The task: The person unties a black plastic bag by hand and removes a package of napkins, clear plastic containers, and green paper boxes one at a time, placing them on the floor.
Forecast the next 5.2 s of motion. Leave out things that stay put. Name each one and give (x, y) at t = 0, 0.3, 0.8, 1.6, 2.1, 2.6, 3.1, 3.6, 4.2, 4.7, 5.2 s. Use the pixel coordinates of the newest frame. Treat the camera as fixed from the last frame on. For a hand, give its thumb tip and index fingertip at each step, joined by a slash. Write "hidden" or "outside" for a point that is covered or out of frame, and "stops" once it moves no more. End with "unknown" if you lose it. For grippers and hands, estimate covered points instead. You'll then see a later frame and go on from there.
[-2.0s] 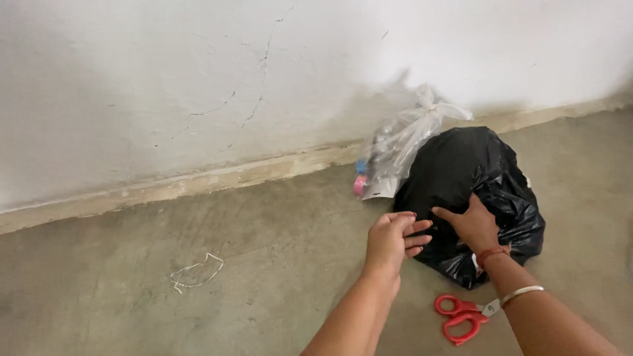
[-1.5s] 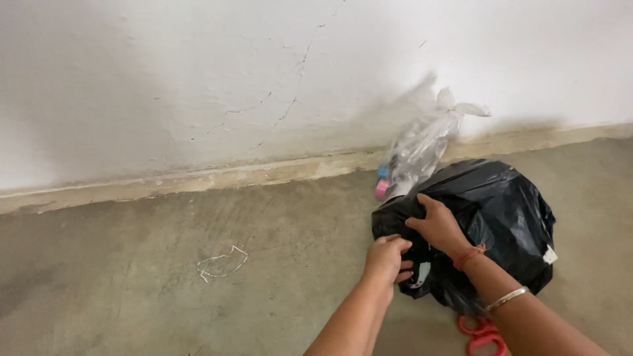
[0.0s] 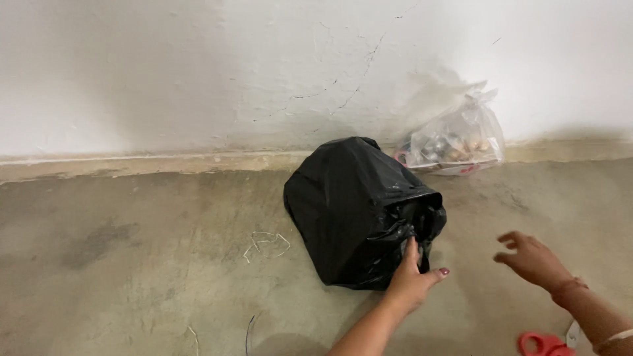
left hand: (445, 272)/(409, 235) (427, 266)/(410, 245) (422, 262)/(408, 243) (414, 258)/(418, 256) (421, 248)/(410, 251) (413, 253)/(413, 256) (406, 248)/(408, 252) (405, 256)/(403, 259) (405, 250)/(403, 247) (409, 252)/(402, 252) (404, 249)/(403, 248)
right hand: (494, 256)/(502, 242) (519, 306)/(541, 308) (441, 246)/(434, 246) (433, 247)/(428, 244) (428, 246)/(434, 230) (421, 247)/(423, 239) (418, 249)/(418, 240) (415, 249)/(414, 244) (414, 249)/(421, 233) (417, 254)/(419, 238) (414, 255)/(412, 250)

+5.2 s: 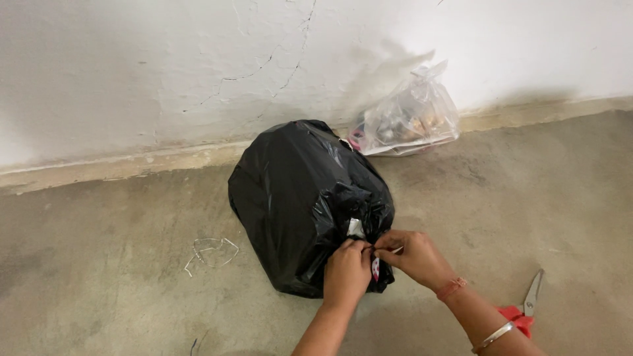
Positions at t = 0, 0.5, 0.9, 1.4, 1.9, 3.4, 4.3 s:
left hand: (368, 247)/(367, 246) (365, 247)/(364, 248) (369, 248)/(372, 248) (376, 256)/(370, 253) (384, 258)/(374, 252) (368, 253)/(368, 249) (367, 247)/(364, 245)
right hand: (379, 253)/(377, 246) (380, 258)/(382, 251) (384, 256)/(384, 251) (384, 257)/(382, 251) (385, 255)/(383, 252) (371, 265)/(377, 251) (383, 248)/(380, 244)

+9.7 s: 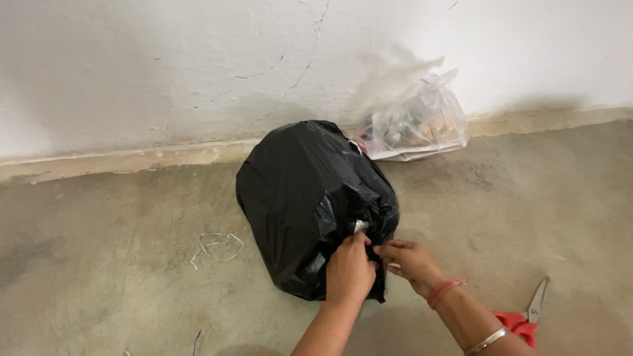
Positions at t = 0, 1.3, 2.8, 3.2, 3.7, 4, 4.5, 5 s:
left hand: (370, 261)/(365, 242) (381, 237)/(371, 239) (370, 247)/(375, 253) (371, 247)/(369, 251) (381, 255)/(373, 254) (380, 248)/(378, 250) (371, 255)/(373, 254) (385, 259)/(378, 253)
right hand: (378, 249)/(377, 251) (377, 246)/(376, 245) (388, 250)/(379, 240) (387, 247)/(382, 243) (387, 254)/(385, 245) (388, 252)/(388, 249) (390, 257)/(388, 254) (392, 257)/(389, 250)

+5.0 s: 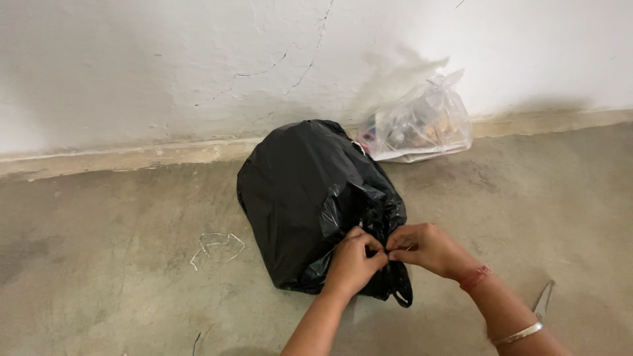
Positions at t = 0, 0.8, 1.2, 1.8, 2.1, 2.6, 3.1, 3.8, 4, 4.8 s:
left hand: (387, 258)/(380, 252) (385, 248)/(377, 251) (384, 243)/(380, 251) (380, 242)/(378, 247) (384, 246)/(382, 249) (381, 243)/(380, 245) (387, 253)/(379, 253) (383, 244)/(384, 249) (381, 241)/(385, 244) (376, 251)/(373, 251)
right hand: (393, 256)/(390, 249) (390, 253)/(387, 243) (381, 250)/(393, 248) (388, 248)/(388, 243) (393, 248)/(389, 243) (394, 246)/(390, 243) (391, 252)/(391, 247) (387, 248)/(396, 249) stops

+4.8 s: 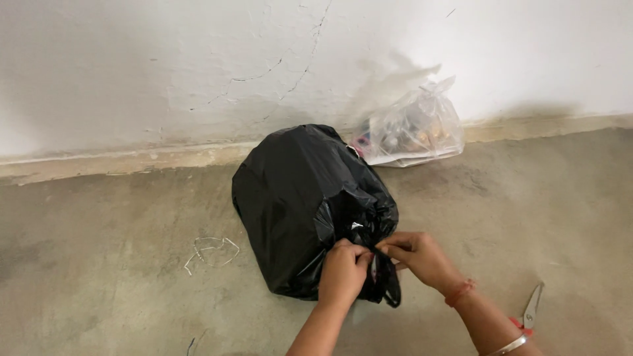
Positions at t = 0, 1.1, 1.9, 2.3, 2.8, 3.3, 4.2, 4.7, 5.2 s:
left hand: (370, 253)/(368, 253) (375, 259)/(375, 261) (376, 256)/(374, 254) (375, 255)/(376, 252) (376, 255)/(368, 254) (379, 250)/(378, 245) (378, 249)/(369, 251) (378, 240)/(376, 240) (376, 247)/(369, 248)
right hand: (386, 248)/(379, 247) (384, 261)/(383, 256) (379, 260)/(388, 259) (382, 259)/(388, 254) (379, 261)/(387, 253) (389, 253)/(386, 246) (378, 253)/(384, 246) (387, 238)/(387, 233) (383, 248)/(385, 247)

